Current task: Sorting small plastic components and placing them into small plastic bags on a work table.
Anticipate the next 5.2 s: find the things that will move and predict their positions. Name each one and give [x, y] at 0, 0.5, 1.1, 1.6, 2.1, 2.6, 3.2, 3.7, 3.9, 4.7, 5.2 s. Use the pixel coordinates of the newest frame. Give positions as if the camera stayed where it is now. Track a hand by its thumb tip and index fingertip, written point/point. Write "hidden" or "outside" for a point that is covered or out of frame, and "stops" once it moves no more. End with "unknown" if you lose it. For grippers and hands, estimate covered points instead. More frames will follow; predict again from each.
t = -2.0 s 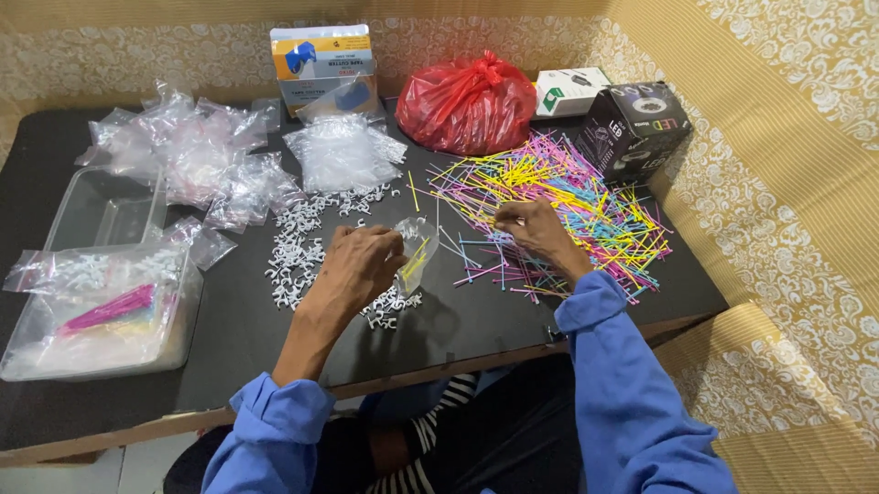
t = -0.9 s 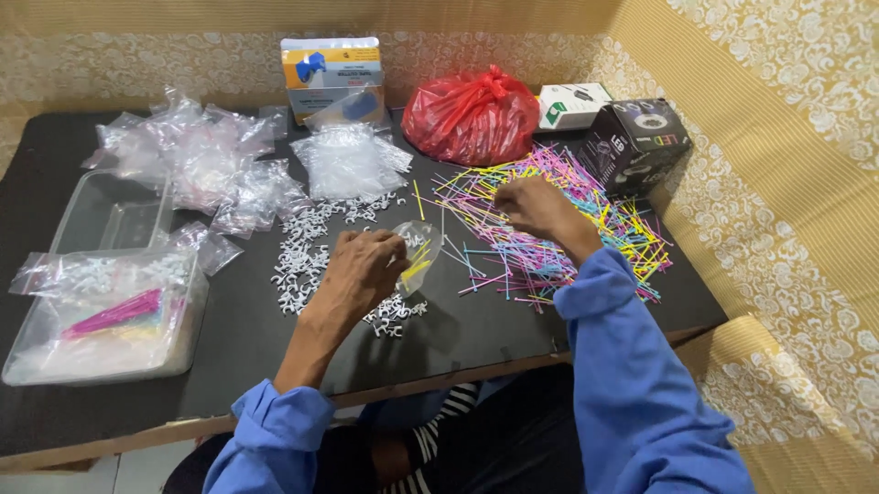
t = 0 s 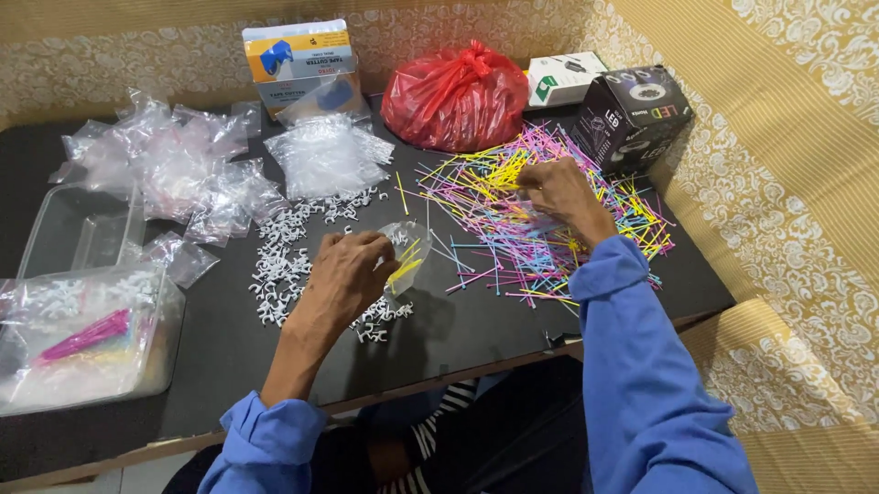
yellow plastic sticks: hidden hidden hidden hidden [478, 216] [458, 198] hidden hidden hidden hidden hidden
right hand: [530, 188]/[516, 184] [504, 226]/[487, 221] [465, 235]/[457, 232] [478, 232]/[472, 229] [479, 223]/[473, 220] [448, 212]/[450, 201] [457, 260]/[455, 255] [468, 257]/[464, 246] [472, 253]/[467, 246] [502, 237]/[496, 229] [499, 234]/[496, 221]

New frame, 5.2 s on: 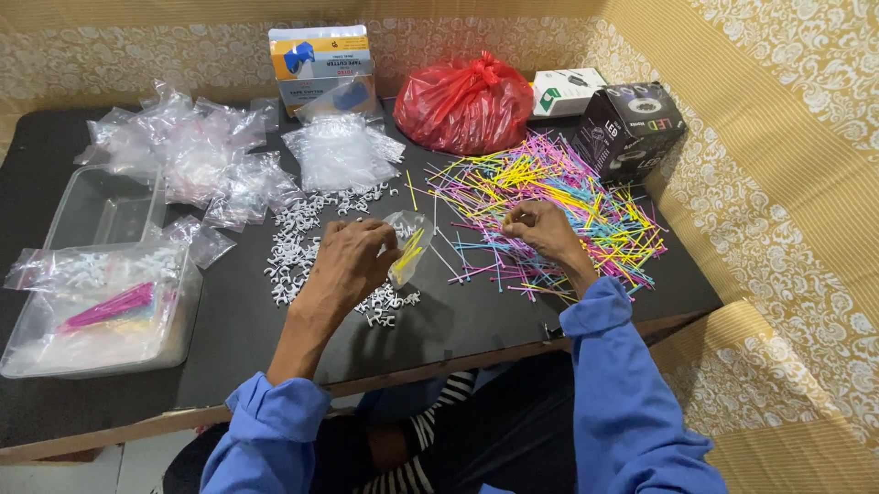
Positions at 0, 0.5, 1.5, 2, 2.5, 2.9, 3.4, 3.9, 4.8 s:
yellow plastic sticks: [510, 220] [462, 193] hidden hidden hidden hidden hidden hidden hidden
yellow plastic sticks: hidden hidden hidden hidden hidden hidden [501, 198] [452, 209] hidden
left hand: [401, 252]/[391, 257] [408, 250]/[399, 255] [410, 248]/[399, 252] [417, 252]/[404, 258] [417, 249]/[405, 255] [408, 251]/[398, 253] [409, 249]/[399, 255] [410, 246]/[400, 251] [420, 247]/[415, 248]
right hand: [505, 230]/[501, 219] [451, 200]/[448, 194] [419, 249]/[419, 253] [527, 220]/[524, 216] [494, 194]/[495, 197] [507, 190]/[506, 187] [509, 209]/[506, 198] [484, 206]/[477, 196] [438, 231]/[416, 231]

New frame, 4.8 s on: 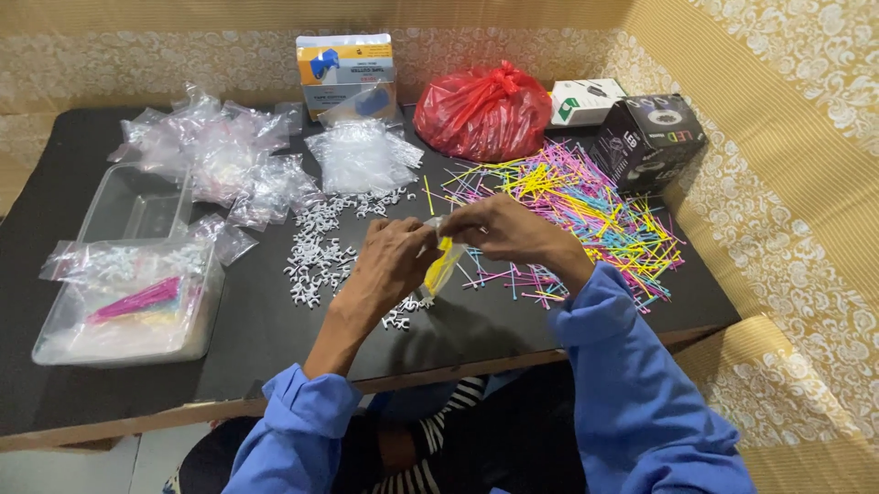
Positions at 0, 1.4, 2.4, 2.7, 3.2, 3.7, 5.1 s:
clear plastic bag with yellow sticks: [439, 261] [434, 254] [434, 253] [433, 252] [438, 259] [444, 260] [401, 218]
yellow plastic sticks: hidden hidden [506, 212] [479, 208] [449, 239] hidden hidden
left hand: [439, 253]/[433, 255] [428, 257]/[417, 260] [428, 252]/[419, 255] [430, 248]/[421, 252] [436, 250]/[427, 251] [442, 249]/[435, 251] [372, 237]/[379, 230]
right hand: [457, 238]/[436, 238] [527, 206]/[514, 206] [514, 220]/[511, 209] [497, 212]/[490, 203] [464, 221]/[459, 222] [446, 232]/[440, 232] [411, 237]/[430, 196]

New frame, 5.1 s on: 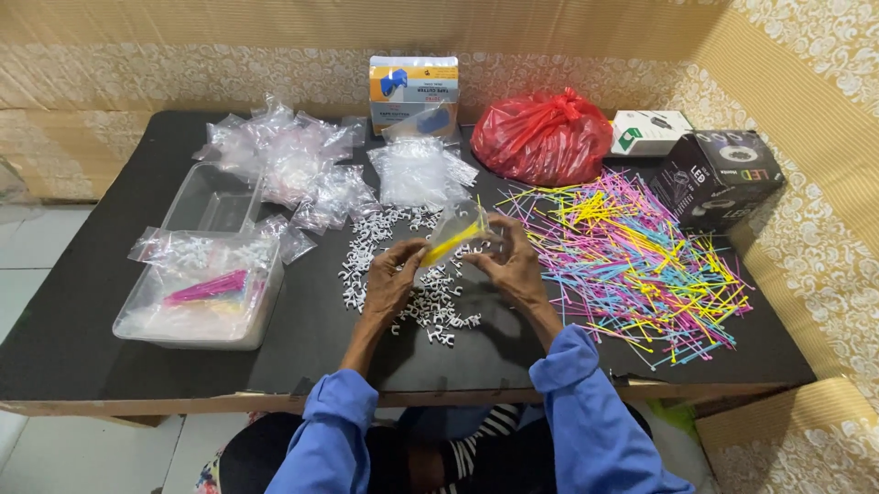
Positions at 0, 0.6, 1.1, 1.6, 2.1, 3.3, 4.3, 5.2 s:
clear plastic bag with yellow sticks: [455, 236] [444, 246] [442, 257] [451, 252] [448, 254] [446, 252] [445, 245] [444, 240]
left hand: [424, 251]/[432, 245] [416, 242]/[419, 241] [415, 240]/[418, 242] [409, 232]/[423, 238] [410, 236]/[423, 240] [408, 229]/[425, 230] [437, 250]/[425, 237] [431, 239]/[424, 233]
right hand: [462, 255]/[486, 217] [450, 254]/[458, 253] [439, 283]/[436, 261] [451, 272]/[442, 257] [448, 275]/[442, 265] [445, 272]/[445, 261] [469, 244]/[464, 237] [473, 239]/[484, 215]

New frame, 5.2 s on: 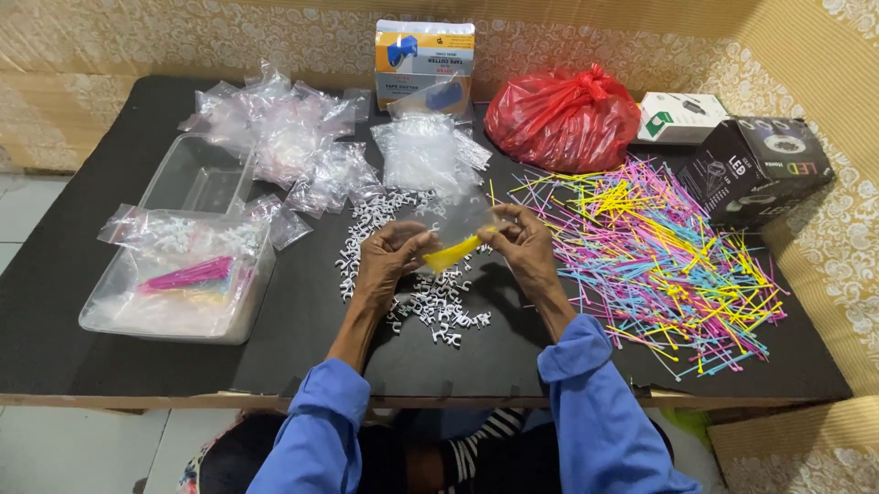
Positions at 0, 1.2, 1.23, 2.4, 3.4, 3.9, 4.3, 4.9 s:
clear plastic bag with yellow sticks: [448, 233] [456, 233] [456, 233] [447, 231] [450, 228] [449, 222] [349, 222] [193, 262]
left hand: [433, 232]/[425, 225] [437, 238]/[432, 231] [437, 238]/[432, 231] [423, 227]/[422, 223] [422, 227]/[418, 225] [417, 230]/[410, 225] [301, 254]/[294, 252] [157, 319]/[150, 322]
right hand: [479, 233]/[492, 206] [479, 229]/[489, 190] [476, 232]/[487, 190] [467, 251]/[473, 212] [471, 235]/[470, 223] [477, 232]/[481, 209] [376, 220]/[377, 195] [222, 249]/[205, 232]

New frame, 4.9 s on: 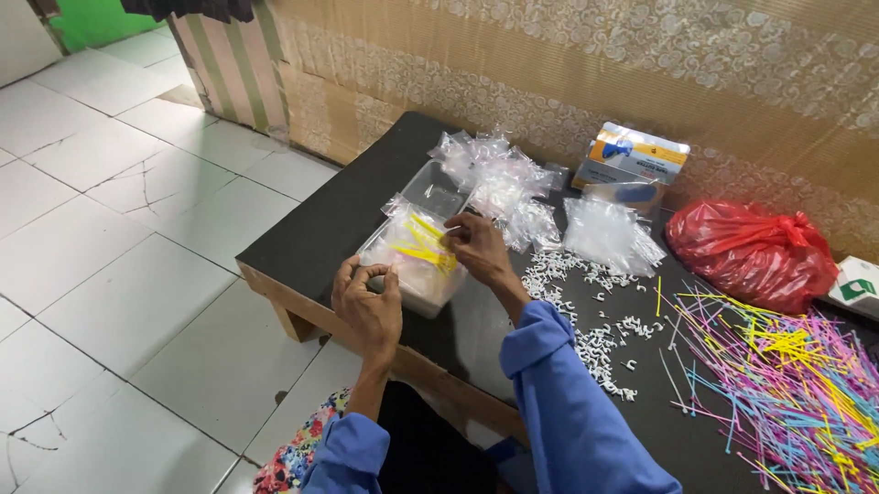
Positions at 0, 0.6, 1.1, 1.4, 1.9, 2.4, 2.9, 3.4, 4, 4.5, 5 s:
empty clear plastic bag: hidden hidden hidden hidden hidden hidden [561, 245] [592, 259] [605, 273] [601, 265] [600, 267]
left hand: [392, 272]/[387, 272] [399, 265]/[382, 255] [399, 263]/[382, 255] [400, 262]/[384, 251] [407, 263]/[385, 243] [471, 285]/[474, 271] [533, 290]/[534, 283] [584, 250]/[565, 228] [614, 280]/[609, 266] [594, 267]/[593, 267] [583, 283]/[602, 267]
right hand: [448, 242]/[440, 224] [444, 279]/[441, 262] [448, 278]/[442, 258] [447, 276]/[442, 257] [462, 270]/[465, 242] [537, 255]/[547, 233] [560, 261]/[554, 261] [616, 262]/[613, 260] [613, 262]/[613, 264] [607, 260]/[610, 261] [614, 271]/[605, 268]

